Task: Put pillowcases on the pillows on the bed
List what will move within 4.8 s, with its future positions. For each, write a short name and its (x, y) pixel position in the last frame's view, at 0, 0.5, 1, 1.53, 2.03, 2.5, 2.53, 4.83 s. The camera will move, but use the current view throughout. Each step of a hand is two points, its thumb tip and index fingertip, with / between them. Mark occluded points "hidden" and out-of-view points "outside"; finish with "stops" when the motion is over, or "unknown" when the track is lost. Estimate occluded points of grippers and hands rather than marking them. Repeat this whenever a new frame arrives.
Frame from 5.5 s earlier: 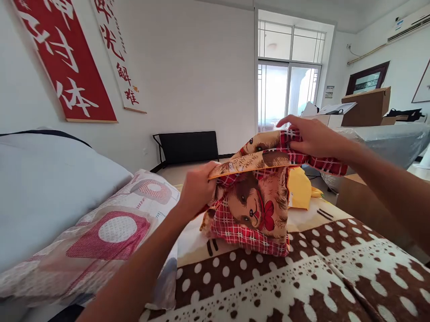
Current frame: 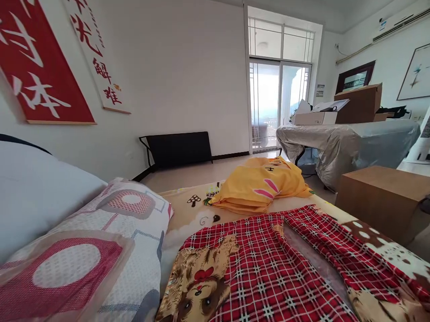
red plaid pillowcase with puppy print: hidden (268, 277) (276, 279) (269, 260) (269, 260) (268, 261) (268, 262) (273, 280)

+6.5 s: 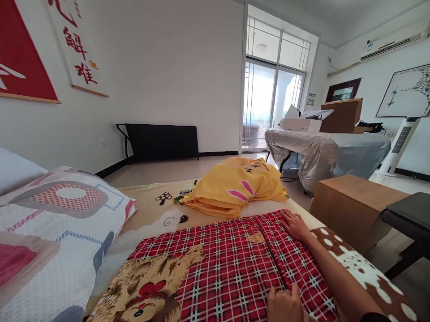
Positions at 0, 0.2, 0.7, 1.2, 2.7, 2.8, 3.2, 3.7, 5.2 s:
red plaid pillowcase with puppy print: (225, 273) (226, 274) (227, 271) (224, 270) (227, 272) (230, 273) (229, 271) (229, 277) (231, 292)
left hand: (299, 304)/(296, 291) (288, 285)/(290, 277) (278, 244)/(278, 235) (268, 235)/(268, 237) unknown
right hand: (281, 219)/(280, 212) (276, 222)/(272, 215) (272, 228)/(267, 221) (271, 230)/(266, 222) (274, 218)/(272, 212) (270, 222)/(266, 219) (264, 238)/(258, 232) (262, 239)/(256, 229) (269, 258)/(262, 248)

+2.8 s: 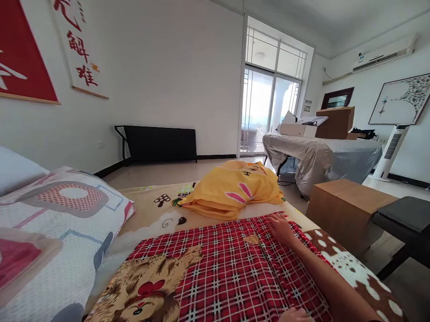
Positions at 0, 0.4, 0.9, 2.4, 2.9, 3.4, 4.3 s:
red plaid pillowcase with puppy print: (227, 273) (226, 271) (225, 277) (227, 292) stops
white pillow with pink and grey pattern: (50, 240) (50, 240) (50, 240) (50, 240) (50, 240) outside (200, 180)
right hand: (266, 223)/(263, 221) (261, 238)/(254, 233) (258, 239)/(253, 230) (265, 258)/(258, 249) unknown

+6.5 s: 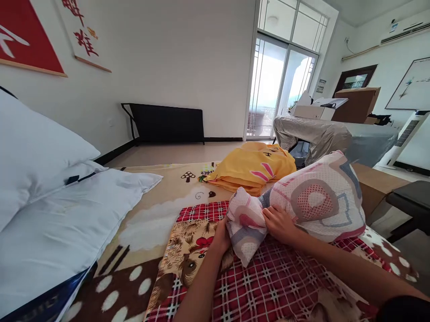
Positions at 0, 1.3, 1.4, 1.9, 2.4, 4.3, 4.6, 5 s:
red plaid pillowcase with puppy print: (259, 277) (255, 242) (255, 241) (255, 240) hidden (261, 229) (261, 234) (250, 237)
white pillow with pink and grey pattern: (302, 206) (361, 213) (364, 212) (365, 196) (348, 208) hidden (363, 221) (348, 223)
right hand: (267, 218)/(263, 215) (329, 205)/(318, 204) (329, 205)/(319, 205) (334, 184)/(331, 188) (309, 202)/(304, 205) unknown

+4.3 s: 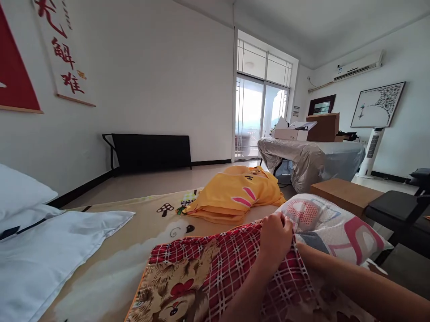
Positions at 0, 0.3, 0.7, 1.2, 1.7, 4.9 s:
red plaid pillowcase with puppy print: (228, 277) (228, 283) (217, 288) (215, 299) (219, 292) (165, 247)
white pillow with pink and grey pattern: hidden (339, 250) (330, 251) (347, 265) (339, 270) outside
left hand: (284, 219)/(287, 226) (283, 230)/(285, 236) (278, 244)/(277, 249) (275, 234)/(274, 237) (298, 225)/(297, 226) (152, 293)/(164, 269)

